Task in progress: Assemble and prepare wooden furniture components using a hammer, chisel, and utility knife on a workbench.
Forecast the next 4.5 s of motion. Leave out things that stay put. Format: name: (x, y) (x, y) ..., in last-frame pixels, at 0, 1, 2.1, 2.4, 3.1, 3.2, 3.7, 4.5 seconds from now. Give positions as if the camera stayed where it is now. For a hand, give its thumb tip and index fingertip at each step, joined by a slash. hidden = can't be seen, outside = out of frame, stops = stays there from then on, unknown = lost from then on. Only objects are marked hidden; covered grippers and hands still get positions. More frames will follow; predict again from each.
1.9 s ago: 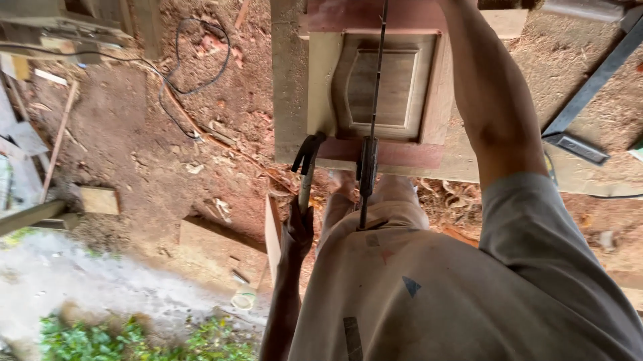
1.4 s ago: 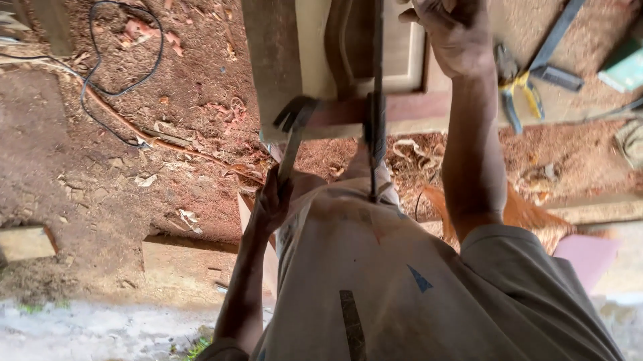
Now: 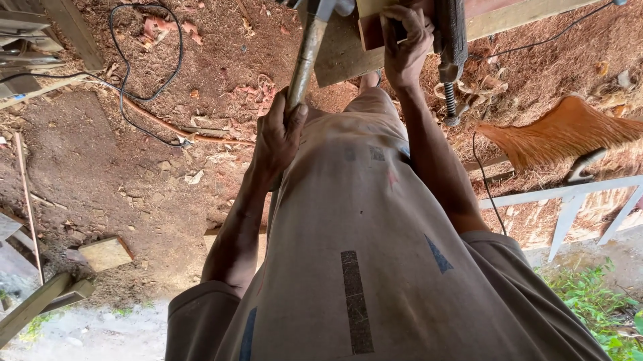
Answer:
claw hammer with wooden handle: (305, 58) (372, 46) (378, 53) (393, 50) (392, 42) (380, 53) (378, 46) outside
left hand: (302, 108)/(301, 97) (329, 105)/(322, 72) (331, 104)/(324, 72) (334, 111)/(325, 82) (331, 107)/(322, 76) (329, 107)/(322, 76) (325, 103)/(318, 69) outside
right hand: (384, 13)/(381, 13) (379, 18)/(410, 1) (400, 24)/(418, 12) (404, 25)/(438, 17) (406, 25)/(413, 20) (405, 25)/(401, 20) (399, 27)/(421, 20) (381, 45)/(367, 27)

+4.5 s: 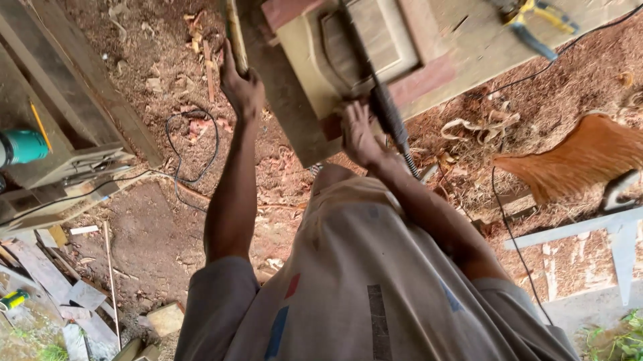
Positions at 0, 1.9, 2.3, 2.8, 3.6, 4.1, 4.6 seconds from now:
claw hammer with wooden handle: (235, 35) (252, 35) (252, 35) (252, 35) (240, 28) (222, 14) outside
long metal bar clamp: (368, 70) (336, 81) (344, 89) (342, 72) (363, 57) (338, 79) (334, 57)
left hand: (250, 72)/(229, 41) (426, 158)/(395, 168) (402, 192)/(400, 190) (412, 194)/(416, 193) (257, 78)/(231, 72) (263, 84)/(257, 79) (463, 20)/(444, 14)
right hand: (348, 126)/(334, 115) (379, 161)/(386, 153) (390, 165)/(392, 165) (395, 168)/(401, 162) (389, 166)/(385, 163) (373, 173)/(382, 171) (378, 105)/(384, 107)

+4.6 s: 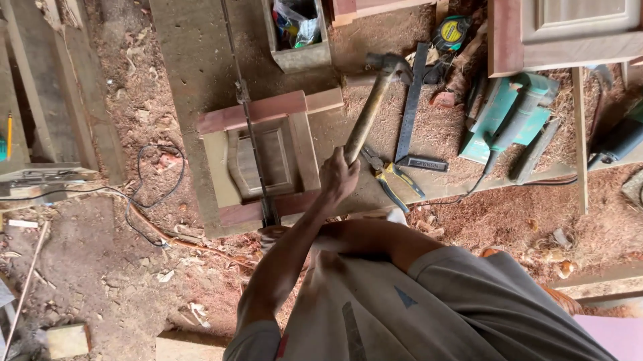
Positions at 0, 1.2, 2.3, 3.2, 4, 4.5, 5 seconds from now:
claw hammer with wooden handle: (368, 112) (314, 164) (314, 164) (314, 164) (393, 117) (381, 122) (247, 203)
long metal bar clamp: (256, 160) (276, 164) (230, 165) (207, 157) (206, 144) stops
pliers with yellow and grey handles: (388, 173) (388, 173) (388, 173) (388, 173) (407, 177) (431, 158) (440, 141)
left hand: (357, 163)/(347, 154) (301, 287)/(304, 289) (243, 227)/(221, 228) (213, 211)/(183, 196) (384, 147)/(376, 124) (355, 161)/(347, 158) (267, 240)/(260, 254)
right hand: (282, 205)/(287, 207) (288, 248)/(284, 247) (233, 166)/(233, 147) (290, 226)/(295, 211) (405, 185)/(410, 177) (426, 165)/(437, 149) (365, 168)/(363, 165)

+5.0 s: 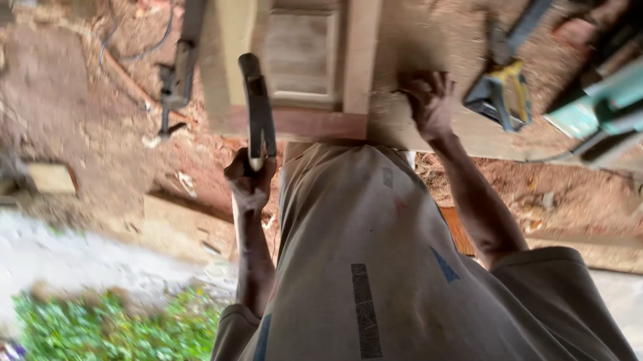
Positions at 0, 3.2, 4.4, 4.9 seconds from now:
claw hammer with wooden handle: (257, 115) (146, 14) (114, 10) (113, 10)
left hand: (270, 153)/(259, 166) (225, 67)/(199, 38) (204, 67)/(183, 38) (211, 68)/(180, 41)

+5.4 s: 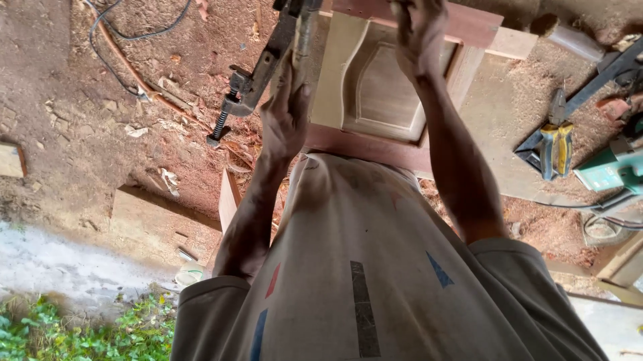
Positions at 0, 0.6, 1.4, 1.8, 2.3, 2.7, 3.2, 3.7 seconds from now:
claw hammer with wooden handle: (300, 45) (397, 63) (441, 66) (450, 66) (440, 69) (358, 59) (329, 64) (314, 49)
wooden raised-panel cabinet door: (390, 85) (390, 85) (390, 85) (390, 85) (390, 85) (390, 85) (389, 92) (374, 90)
left hand: (304, 91)/(290, 62) (373, 99)/(376, 65) (412, 90)/(428, 56) (420, 93)/(436, 58) (416, 91)/(427, 59) (349, 90)/(340, 91) (335, 91)/(324, 73) (325, 62)/(312, 49)
right hand: (413, 6)/(412, 15) (483, 62)/(476, 60) (479, 51)/(474, 55) (478, 56)/(480, 55) (477, 56)/(473, 57) (496, 85)/(489, 84) (471, 100)/(466, 99) (449, 106)/(454, 98)

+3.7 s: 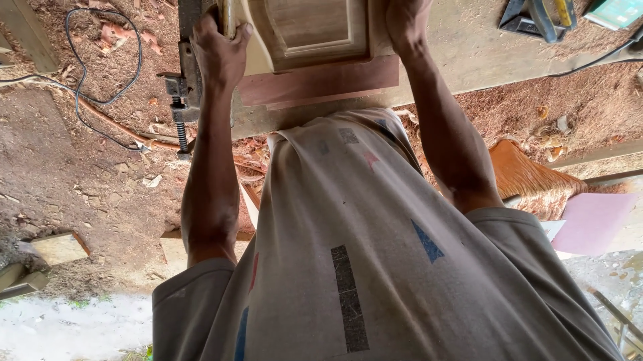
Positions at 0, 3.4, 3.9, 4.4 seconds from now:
claw hammer with wooden handle: (230, 15) (344, 105) (226, 102) (264, 102)
wooden raised-panel cabinet door: (311, 30) (305, 84) (316, 74) (343, 58)
left hand: (248, 23)/(229, 16) (322, 132)/(323, 106) (240, 87)/(212, 72) (269, 83)/(259, 67)

